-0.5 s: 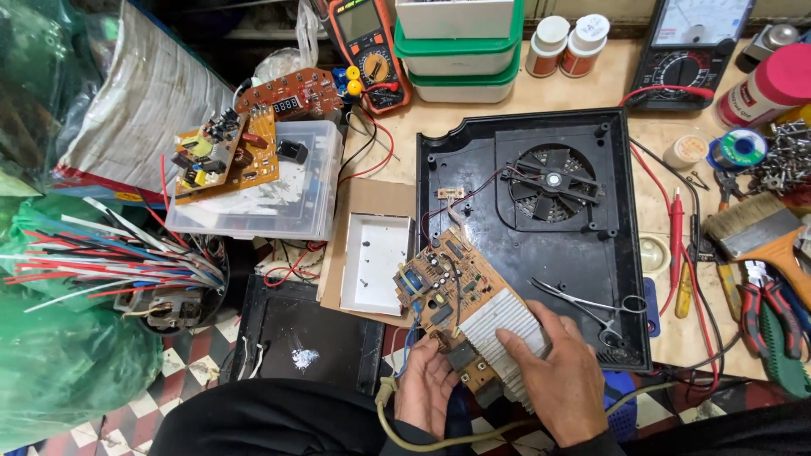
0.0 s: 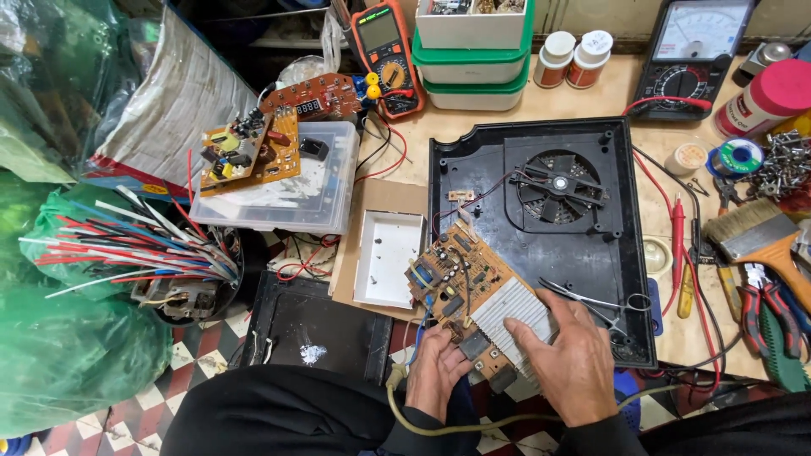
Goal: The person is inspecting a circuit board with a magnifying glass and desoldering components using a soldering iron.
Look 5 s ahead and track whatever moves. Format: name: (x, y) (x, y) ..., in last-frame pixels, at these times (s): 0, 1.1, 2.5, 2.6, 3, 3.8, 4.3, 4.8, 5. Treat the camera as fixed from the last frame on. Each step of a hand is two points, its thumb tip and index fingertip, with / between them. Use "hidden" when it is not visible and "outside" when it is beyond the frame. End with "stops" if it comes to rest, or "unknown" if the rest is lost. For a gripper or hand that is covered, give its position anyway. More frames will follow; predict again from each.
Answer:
right hand: (511, 327)/(544, 295) (514, 318)/(536, 290) (524, 309)/(534, 290) stops

